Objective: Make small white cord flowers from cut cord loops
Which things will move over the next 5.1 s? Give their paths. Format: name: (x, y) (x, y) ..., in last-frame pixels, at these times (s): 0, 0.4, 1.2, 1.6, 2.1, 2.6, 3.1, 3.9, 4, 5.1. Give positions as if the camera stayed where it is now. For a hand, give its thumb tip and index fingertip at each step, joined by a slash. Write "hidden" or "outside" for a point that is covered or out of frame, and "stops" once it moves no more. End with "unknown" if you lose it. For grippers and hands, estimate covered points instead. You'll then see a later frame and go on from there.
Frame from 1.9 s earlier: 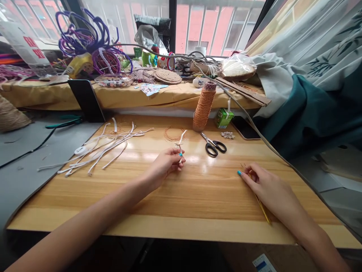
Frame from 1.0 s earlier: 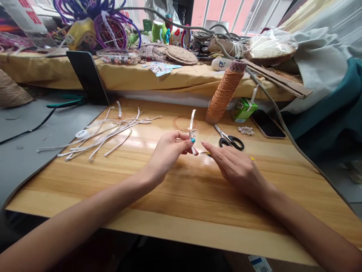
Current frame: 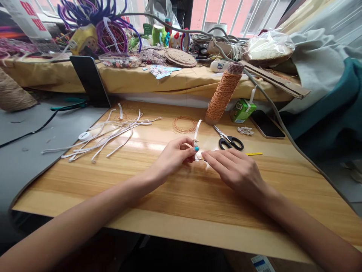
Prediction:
yellow tweezers: (231, 156) (223, 159) hidden hidden hidden (205, 157) (226, 160) (224, 162) (224, 162) (202, 160)
white cord piece tied with orange thread: (196, 142) (196, 145) (200, 147) (201, 147) (198, 147) (197, 143) (196, 151) (193, 153) stops
left hand: (199, 150)/(197, 150) (199, 151)/(197, 153) (200, 163)/(203, 159) (203, 164)/(203, 158) (201, 158)/(201, 157) (197, 148)/(196, 138) (193, 145)/(196, 144) (193, 141)/(194, 142) (193, 141)/(194, 142) (195, 144)/(195, 144)
right hand: (215, 161)/(203, 157) (209, 162)/(200, 161) (211, 165)/(206, 170) (213, 164)/(208, 167) (208, 160)/(203, 157) (212, 161)/(209, 163) (210, 162)/(204, 163) (208, 165)/(203, 167) (208, 166)/(203, 167) (207, 166)/(199, 159)

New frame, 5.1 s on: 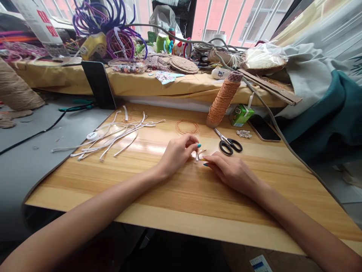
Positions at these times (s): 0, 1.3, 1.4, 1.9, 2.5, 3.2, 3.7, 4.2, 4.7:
yellow tweezers: (205, 160) (205, 160) (205, 160) (207, 157) (206, 157) (207, 155) (204, 156) (203, 155) (210, 155)
right hand: (209, 165)/(202, 160) (211, 164)/(205, 162) (212, 163)/(204, 161) (208, 160)/(204, 153) (206, 160)/(206, 157) (207, 157)/(206, 153) (210, 158)/(204, 154) (209, 154)/(205, 155) (205, 154)/(205, 160)

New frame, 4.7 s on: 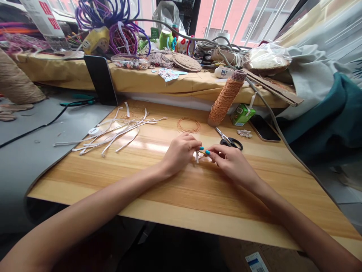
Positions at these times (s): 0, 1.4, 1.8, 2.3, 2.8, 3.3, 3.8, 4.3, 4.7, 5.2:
yellow tweezers: (212, 153) (235, 142) (223, 151) (224, 148) (234, 138) (233, 147) (244, 141) (236, 155) (238, 155) (235, 157)
white cord piece tied with orange thread: (197, 156) (199, 148) (209, 157) (210, 157) (205, 150) (212, 167) (210, 165) stops
left hand: (199, 146)/(203, 149) (200, 141)/(197, 145) (208, 151)/(205, 149) (207, 152)/(206, 152) (201, 151)/(202, 151) (206, 163)/(213, 164) (207, 166)/(208, 166) stops
right hand: (207, 152)/(206, 158) (237, 144)/(230, 142) (213, 151)/(206, 150) (215, 150)/(211, 155) (227, 142)/(222, 145) (235, 142)/(228, 148) (228, 141)/(223, 156) (214, 157)/(218, 166) (213, 158)/(218, 167) (212, 160)/(217, 168)

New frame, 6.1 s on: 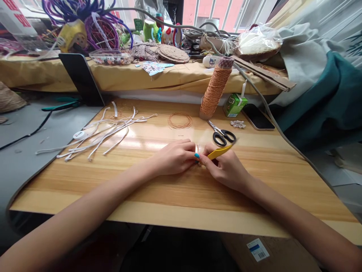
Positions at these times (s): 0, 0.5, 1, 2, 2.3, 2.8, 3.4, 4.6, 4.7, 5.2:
yellow tweezers: (218, 152) (220, 152) (219, 152) (217, 154) (242, 133) (236, 136) (236, 135) (221, 146) (221, 147) (218, 150)
white cord piece tied with orange thread: (197, 157) (198, 158) (198, 158) (197, 157) (201, 162) (204, 162) (201, 160) (202, 169) (201, 167) (195, 148)
left hand: (198, 160)/(200, 162) (198, 160)/(200, 161) (198, 160)/(198, 162) (198, 159)/(198, 162) (196, 161)/(200, 161) (200, 166)/(199, 165) (203, 170)/(197, 163) (200, 179)/(198, 166) (199, 174)/(197, 167) (190, 146)/(194, 139)
right hand: (200, 156)/(204, 163) (200, 155)/(205, 163) (199, 156)/(204, 164) (198, 158)/(204, 165) (217, 136)/(222, 144) (213, 137)/(218, 146) (217, 133)/(219, 144) (207, 140)/(204, 144) (207, 141)/(203, 147) (202, 153)/(197, 154)

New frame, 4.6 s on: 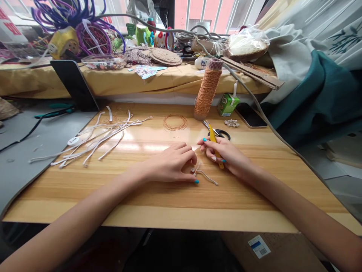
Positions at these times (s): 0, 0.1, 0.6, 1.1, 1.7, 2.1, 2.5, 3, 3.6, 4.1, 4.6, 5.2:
yellow tweezers: (215, 145) (215, 147) (212, 149) (210, 149) (205, 151) (204, 148) (206, 147) (201, 150) (198, 150) (196, 152) (197, 152) (216, 147)
white cord piece tied with orange thread: (197, 169) (197, 167) (190, 149) (191, 149) (188, 147) (188, 145) (181, 140) (181, 141) (181, 141) (182, 142) (183, 142) (186, 142)
left hand: (196, 179)/(194, 166) (194, 174)/(193, 167) (185, 146)/(188, 140) (188, 143)/(189, 143) (185, 136)/(183, 139) (189, 143)/(189, 149) (182, 140)/(182, 142) (183, 140)/(182, 142) (183, 141)/(182, 143) (184, 141)/(183, 143) (185, 142)/(185, 146) (188, 147)/(188, 143)
right hand: (202, 141)/(199, 145) (201, 141)/(198, 147) (196, 153)/(192, 154) (196, 154)/(195, 156) (191, 158)/(197, 163) (194, 150)/(197, 159) (206, 145)/(200, 142) (201, 153)/(192, 142) (207, 150)/(192, 146) (206, 152)/(194, 149) (205, 153)/(196, 151) (203, 148)/(200, 150)

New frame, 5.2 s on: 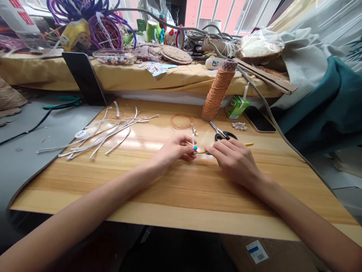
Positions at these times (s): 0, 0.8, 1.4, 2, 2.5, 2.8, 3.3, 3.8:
yellow tweezers: (225, 149) (210, 160) (208, 154) (205, 150) (206, 151) (206, 151) (227, 155) (205, 152)
white cord piece tied with orange thread: (194, 142) (204, 144) (196, 139) (198, 140) (199, 141) (198, 141) (201, 145) (200, 143)
left hand: (195, 148)/(196, 144) (201, 157)/(207, 152) (198, 149)/(200, 149) (200, 150)/(203, 146) (200, 153)/(203, 148) (200, 152)/(204, 148) (200, 153)/(205, 151) (201, 152)/(202, 154)
right hand: (211, 150)/(208, 151) (207, 157)/(212, 167) (203, 155)/(200, 151) (211, 153)/(204, 150) (215, 152)/(206, 151) (210, 152)/(208, 148) (211, 156)/(205, 152) (210, 153)/(209, 157)

